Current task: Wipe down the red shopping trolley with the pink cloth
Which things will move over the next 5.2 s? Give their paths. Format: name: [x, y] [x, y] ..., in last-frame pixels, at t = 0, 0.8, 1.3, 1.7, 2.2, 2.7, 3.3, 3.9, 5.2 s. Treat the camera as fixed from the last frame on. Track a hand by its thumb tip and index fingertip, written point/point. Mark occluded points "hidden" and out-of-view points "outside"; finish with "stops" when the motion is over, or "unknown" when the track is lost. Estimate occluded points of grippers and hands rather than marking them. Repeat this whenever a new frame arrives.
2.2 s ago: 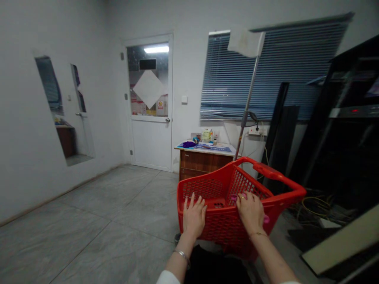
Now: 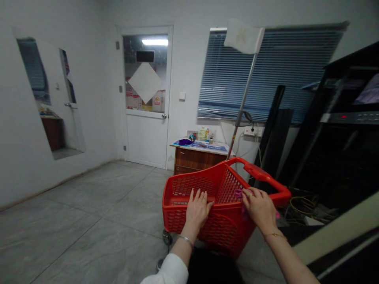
pink cloth: [249, 199] [247, 195] [262, 197] [261, 198] [260, 195] [264, 194] [238, 199] [236, 199] [202, 203]
left hand: [212, 202]/[208, 193] [207, 201]/[205, 192] [206, 201]/[204, 192] [206, 201]/[204, 193] [187, 198]/[187, 193] [187, 198]/[188, 193] [180, 198]/[179, 194] [180, 198]/[181, 194] [184, 200]/[186, 196]
right hand: [244, 194]/[244, 191] [240, 194]/[239, 189] [259, 187]/[259, 184] [257, 188]/[255, 184] [255, 187]/[255, 185] [265, 183]/[264, 182] [233, 193]/[231, 189] [231, 196]/[229, 191] [198, 198]/[198, 200]

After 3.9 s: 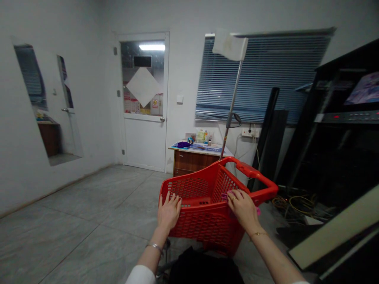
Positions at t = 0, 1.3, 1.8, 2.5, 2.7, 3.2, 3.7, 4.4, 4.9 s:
pink cloth: [236, 200] [203, 206] [237, 204] [232, 205] [219, 208] [233, 204] [231, 201] [222, 205] [225, 203]
left hand: [180, 202]/[181, 197] [184, 203]/[186, 199] [183, 205]/[185, 202] [184, 206]/[186, 202] [184, 206]/[186, 202] [184, 205]/[187, 202] stops
right hand: [231, 198]/[229, 193] [198, 201]/[198, 203] [235, 193]/[236, 192] [228, 202]/[225, 194] [216, 206]/[211, 199] [234, 192]/[233, 188] [227, 198]/[223, 195] [219, 201]/[216, 199] [215, 200]/[216, 199]

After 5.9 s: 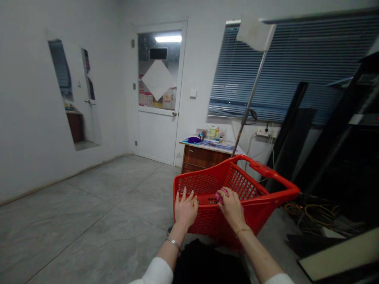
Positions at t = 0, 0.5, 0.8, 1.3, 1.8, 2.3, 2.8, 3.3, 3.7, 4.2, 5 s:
pink cloth: [223, 196] [233, 197] [226, 196] [218, 199] [232, 199] [229, 197] [241, 197] [242, 199] [224, 201] [230, 203] [231, 204]
right hand: [224, 200]/[219, 191] [223, 195]/[222, 190] [222, 197]/[222, 191] [213, 200]/[214, 194] [225, 205]/[229, 194] [223, 199]/[222, 195] [236, 196]/[236, 194] [235, 197]/[234, 195] [215, 200]/[214, 197] [222, 199]/[221, 197] [220, 200]/[217, 194]

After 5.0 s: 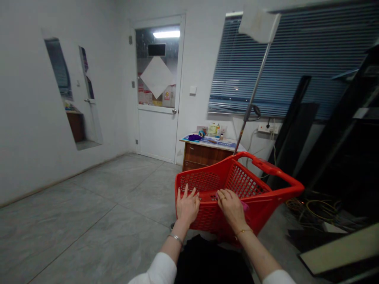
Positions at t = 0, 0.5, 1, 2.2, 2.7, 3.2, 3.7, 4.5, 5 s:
pink cloth: [233, 200] [253, 197] [250, 197] [259, 198] [268, 199] [300, 192] [263, 196] [258, 198] [221, 200]
right hand: [221, 197]/[219, 191] [242, 193]/[240, 190] [239, 194]/[238, 191] [251, 197]/[248, 191] [253, 193]/[253, 190] [296, 182]/[297, 185] [253, 192]/[255, 187] [246, 193]/[246, 191] [215, 199]/[212, 195]

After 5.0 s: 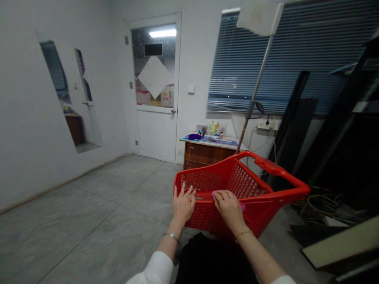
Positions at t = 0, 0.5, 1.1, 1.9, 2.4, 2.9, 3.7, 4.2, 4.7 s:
pink cloth: [223, 198] [219, 199] [214, 200] [248, 200] [234, 200] [231, 199] [228, 198] [292, 193] [264, 193]
left hand: [193, 196]/[198, 191] [193, 195]/[198, 191] [192, 195]/[196, 190] [194, 195]/[198, 189] [190, 195]/[195, 189] [191, 194]/[195, 188] [191, 194]/[195, 189] [185, 189]/[189, 185] [228, 181]/[228, 171]

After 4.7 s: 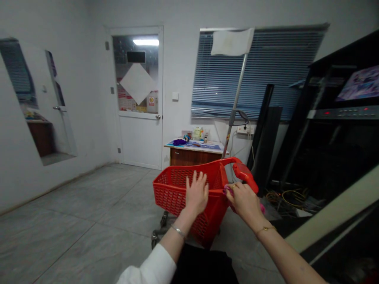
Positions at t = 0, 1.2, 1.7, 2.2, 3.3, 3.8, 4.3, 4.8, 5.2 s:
pink cloth: [236, 194] [230, 183] [209, 182] [199, 186] [216, 189] [208, 189] [207, 189] [212, 192] [221, 195]
left hand: [206, 186]/[206, 176] [193, 183]/[196, 181] [196, 185]/[196, 182] [186, 186]/[190, 186] [195, 188]/[199, 182] [192, 188]/[198, 182] [190, 188]/[196, 182] [192, 190]/[199, 183] [190, 191]/[198, 186]
right hand: [229, 189]/[230, 189] [226, 180]/[225, 176] [208, 184]/[205, 177] [198, 189]/[195, 179] [217, 193]/[214, 183] [211, 196]/[204, 186] [210, 194]/[204, 185] [212, 196]/[208, 187] [220, 196]/[217, 187]

